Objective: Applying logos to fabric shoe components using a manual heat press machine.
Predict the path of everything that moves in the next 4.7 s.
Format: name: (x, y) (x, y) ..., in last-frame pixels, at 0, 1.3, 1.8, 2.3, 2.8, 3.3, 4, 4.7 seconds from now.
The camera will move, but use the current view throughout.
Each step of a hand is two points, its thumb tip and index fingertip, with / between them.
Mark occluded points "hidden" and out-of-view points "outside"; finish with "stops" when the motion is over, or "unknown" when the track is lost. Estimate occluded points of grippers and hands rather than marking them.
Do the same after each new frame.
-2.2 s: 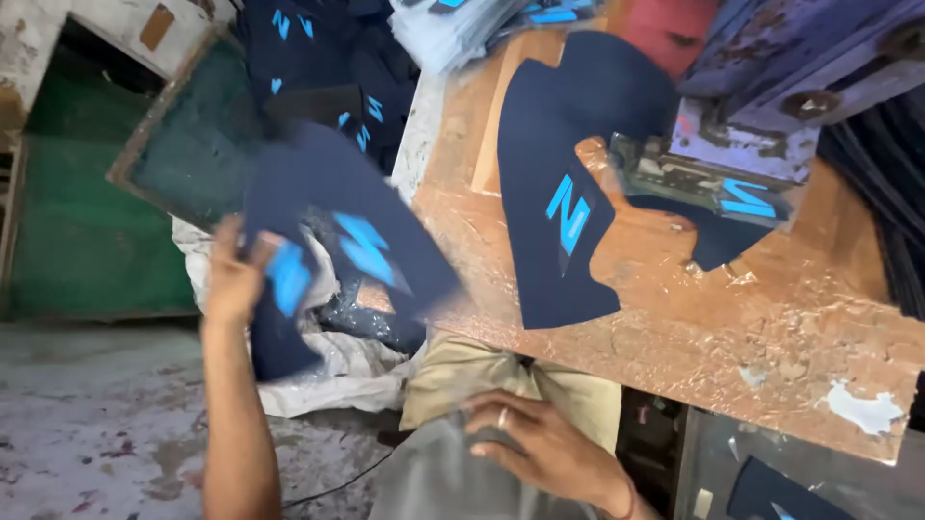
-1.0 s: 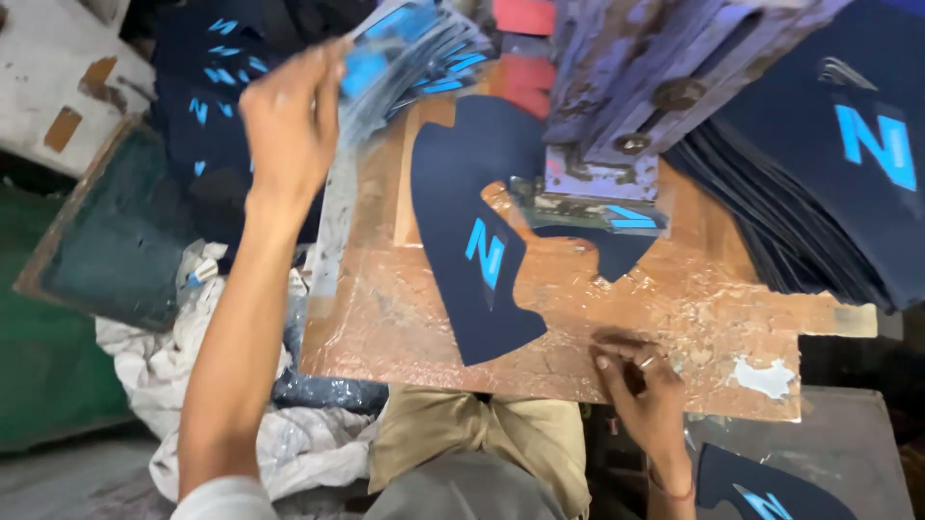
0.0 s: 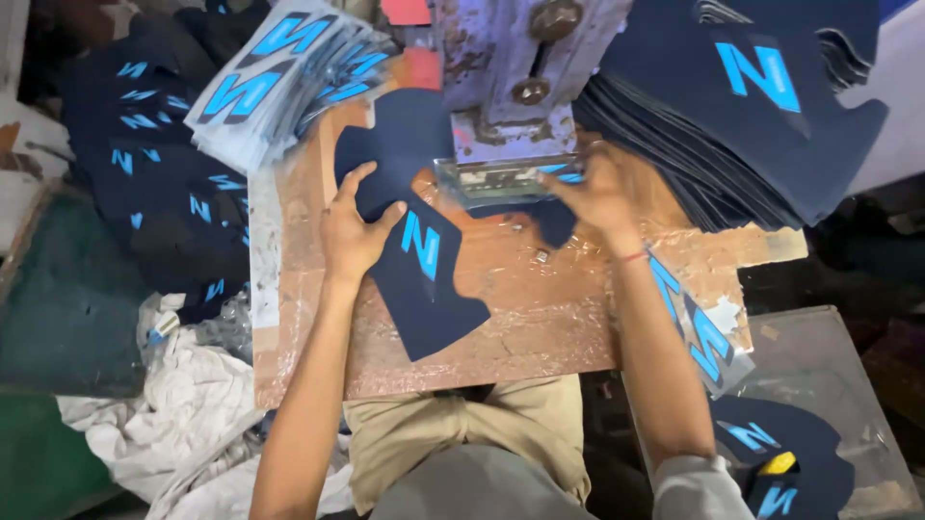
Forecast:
navy fabric shoe upper: (408, 173) (262, 282) (262, 282) (262, 282) (262, 282) (262, 282) (262, 282) (282, 327)
navy fabric shoe upper: (737, 72) (406, 314) (393, 164) (395, 160) (388, 176) (390, 171) (386, 170) (388, 182)
clear film with blue logos: (513, 178) (369, 334) (369, 334) (369, 334) (369, 334) (369, 334) (369, 334) (367, 372)
clear film with blue logos: (694, 325) (694, 325) (694, 325) (668, 276) (641, 351) (505, 173) (499, 175) (483, 184)
left hand: (402, 203)/(369, 160) (376, 360)/(357, 320) (427, 207)/(418, 160) (436, 224)/(436, 176) (440, 241)/(442, 199) (451, 248)/(422, 191) (448, 243)/(441, 202) (350, 396)/(294, 293)
right hand: (546, 180)/(577, 148) (588, 390)/(610, 337) (554, 207)/(574, 145) (619, 276)/(647, 272) (718, 354)/(709, 330) (558, 159)/(566, 139) (564, 163)/(570, 136) (351, 340)/(343, 308)

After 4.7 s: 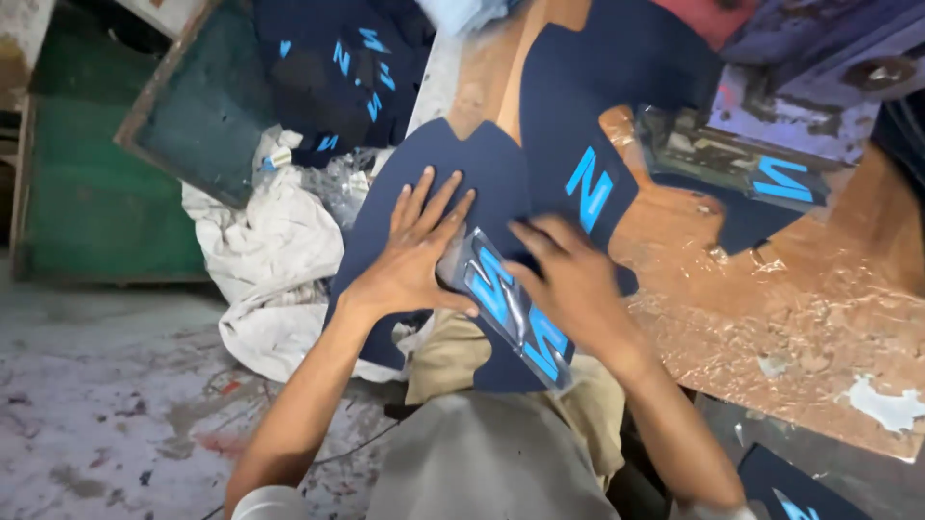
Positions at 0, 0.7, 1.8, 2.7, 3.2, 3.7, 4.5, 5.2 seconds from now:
navy fabric shoe upper: (455, 224) (479, 222) hidden hidden hidden hidden hidden hidden
navy fabric shoe upper: (590, 108) (590, 108) (614, 105) (496, 177) (453, 173) stops
navy fabric shoe upper: outside outside outside outside (633, 203) (635, 130) (630, 101) (635, 95)
clear film with blue logos: (509, 306) (717, 466) (886, 402) (886, 402) (886, 402) (886, 402) (876, 400) (679, 282)
clear film with blue logos: (734, 162) (734, 162) (775, 174) (521, 283) stops
left hand: (476, 317)/(470, 192) (427, 249)/(391, 183) (594, 139)/(572, 53) (537, 233)/(529, 137) (584, 295)/(568, 241) (575, 181)/(554, 95) (618, 234)/(646, 192) (630, 261)/(638, 185)
right hand: (508, 268)/(515, 232) (888, 411)/(872, 425) (847, 219)/outside outside (632, 419)/(643, 377) (769, 285)/(857, 230) (846, 389)/(875, 355) (733, 279)/(734, 267)

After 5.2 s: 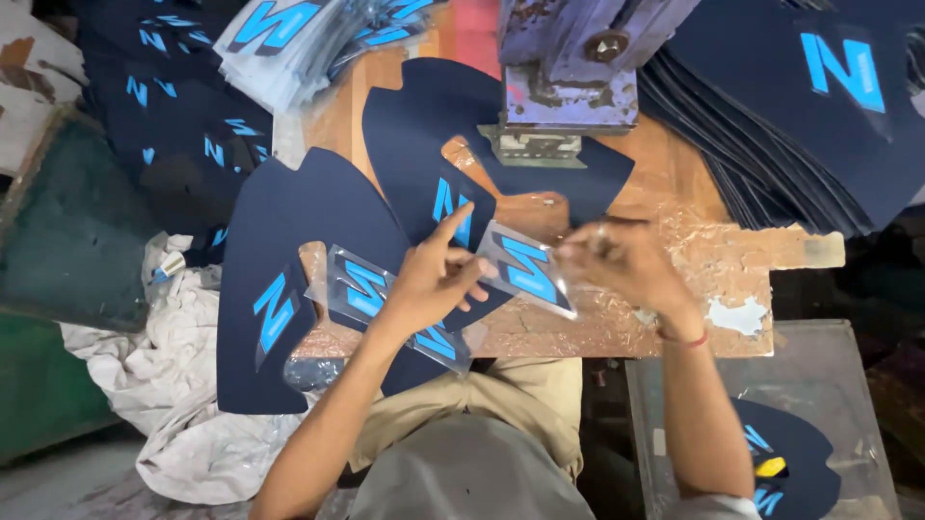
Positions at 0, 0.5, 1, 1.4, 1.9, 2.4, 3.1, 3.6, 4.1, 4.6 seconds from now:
navy fabric shoe upper: (301, 234) (301, 234) (301, 234) (301, 234) (301, 234) (301, 234) (315, 272) (358, 267) (63, 102) hidden
clear film with blue logos: (535, 267) (551, 164) (545, 164) (543, 163) (543, 163) (545, 172) stops
clear film with blue logos: (390, 308) (390, 308) (390, 308) (390, 308) (390, 308) (390, 308) (360, 349) (632, 391) (637, 281) (688, 323)
left hand: (483, 263)/(468, 200) (492, 183)/(444, 115) (480, 174)/(437, 110) (481, 172)/(437, 108) (482, 173)/(439, 109) (451, 205)/(417, 122) (371, 363)/(332, 259) (326, 318)/(268, 255) (217, 251)/(190, 227) (381, 277)/(361, 238)
right hand: (568, 250)/(566, 240) (595, 133)/(604, 104) (585, 185)/(587, 173) (588, 185)/(588, 176) (587, 184)/(589, 175) (607, 216)/(609, 195) (380, 320)/(381, 314) (741, 314)/(742, 319) (635, 286)/(645, 256) (677, 301)/(679, 305)

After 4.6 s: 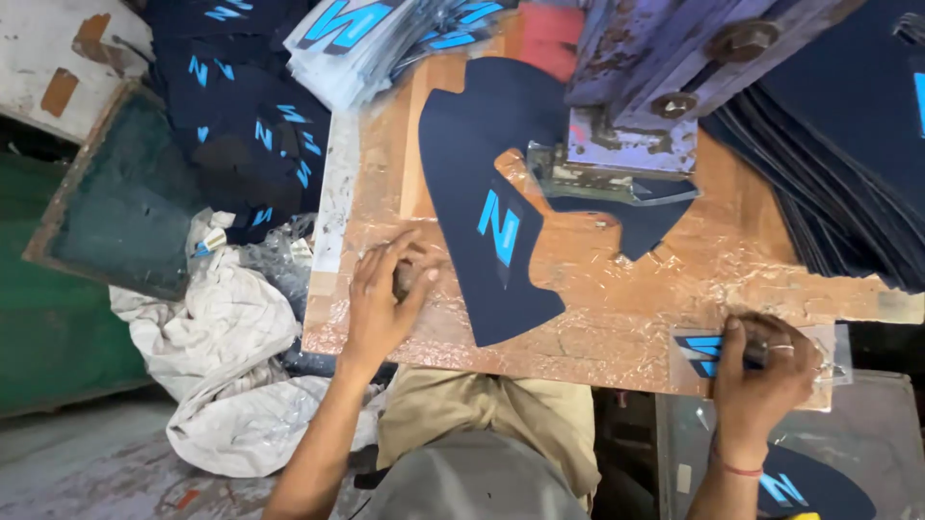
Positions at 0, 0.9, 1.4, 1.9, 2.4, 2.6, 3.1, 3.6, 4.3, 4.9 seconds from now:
navy fabric shoe upper: (484, 144) (489, 132) (371, 216) (349, 231) stops
navy fabric shoe upper: (867, 101) (867, 101) outside outside (498, 288) (528, 240) (525, 142) (515, 145) (499, 158) (499, 158)
clear film with blue logos: (610, 176) (620, 161) (443, 294) stops
clear film with blue logos: (752, 354) (780, 351) (780, 351) (780, 351) (780, 351) (780, 351) (780, 351) (782, 365) (622, 251) (615, 168)
left hand: (430, 272)/(415, 230) (491, 174)/(465, 120) (349, 249)/(306, 177) (557, 324)/(501, 213) (452, 327)/(432, 275) (490, 266)/(460, 203) (551, 196)/(559, 151) (535, 289)/(544, 242) (560, 244)/(529, 170) (549, 178)/(515, 106)
right hand: (737, 327)/(739, 332) (650, 174)/(685, 139) unknown

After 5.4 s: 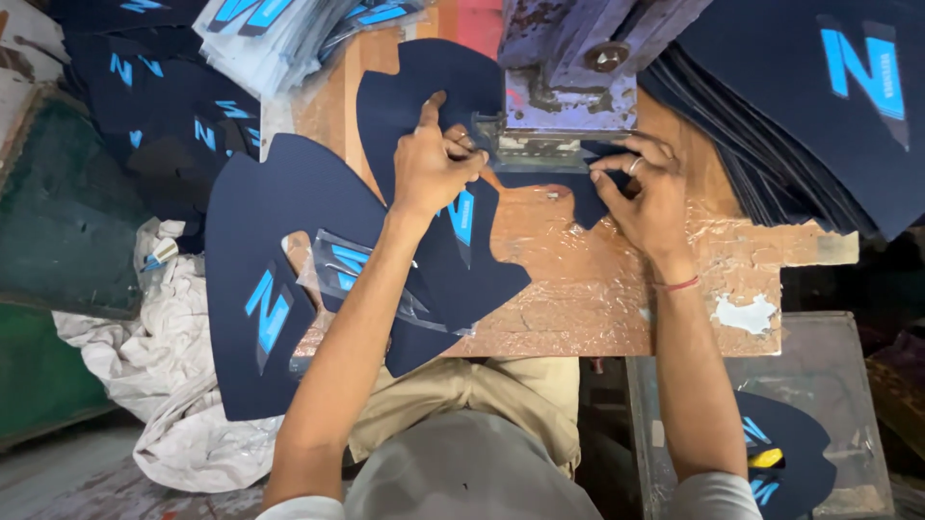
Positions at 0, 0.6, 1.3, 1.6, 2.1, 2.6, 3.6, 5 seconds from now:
navy fabric shoe upper: (788, 451) (788, 451) (788, 451) (764, 448) (756, 442) (749, 443) (745, 447) (762, 475)
clear film with blue logos: (549, 147) (546, 151) (457, 122) stops
left hand: (478, 155)/(437, 92) (479, 156)/(439, 94) (554, 330)/(562, 297) (551, 334)/(559, 307) (552, 335)/(562, 315) (555, 331)/(563, 315) (550, 315)/(556, 299) (552, 314)/(558, 299)
right hand: (597, 178)/(599, 165) (597, 175)/(599, 165) (752, 396)/(758, 394) (705, 514)/outside (691, 502)/(704, 515) (681, 510)/outside (746, 500)/outside outside

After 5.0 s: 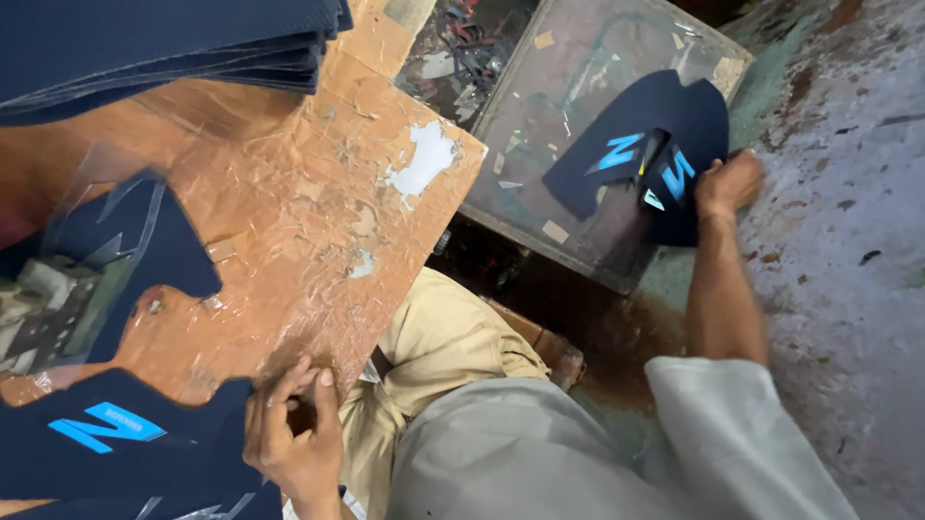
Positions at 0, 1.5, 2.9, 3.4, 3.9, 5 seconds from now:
navy fabric shoe upper: (144, 510) outside outside outside outside hidden
navy fabric shoe upper: (58, 412) (58, 412) (58, 412) (58, 412) outside (153, 499)
navy fabric shoe upper: (658, 137) outside stops
clear film with blue logos: (195, 508) (278, 462) hidden hidden hidden hidden
clear film with blue logos: (79, 274) (79, 274) (79, 274) (79, 274) (147, 184) hidden
left hand: (322, 369)/(305, 361) outside outside (124, 488)/outside (36, 453)/outside outside
right hand: (710, 159)/(724, 159) outside (333, 290)/(325, 275) (272, 280)/(270, 258) (95, 244)/(40, 193) (497, 294)/(489, 288)

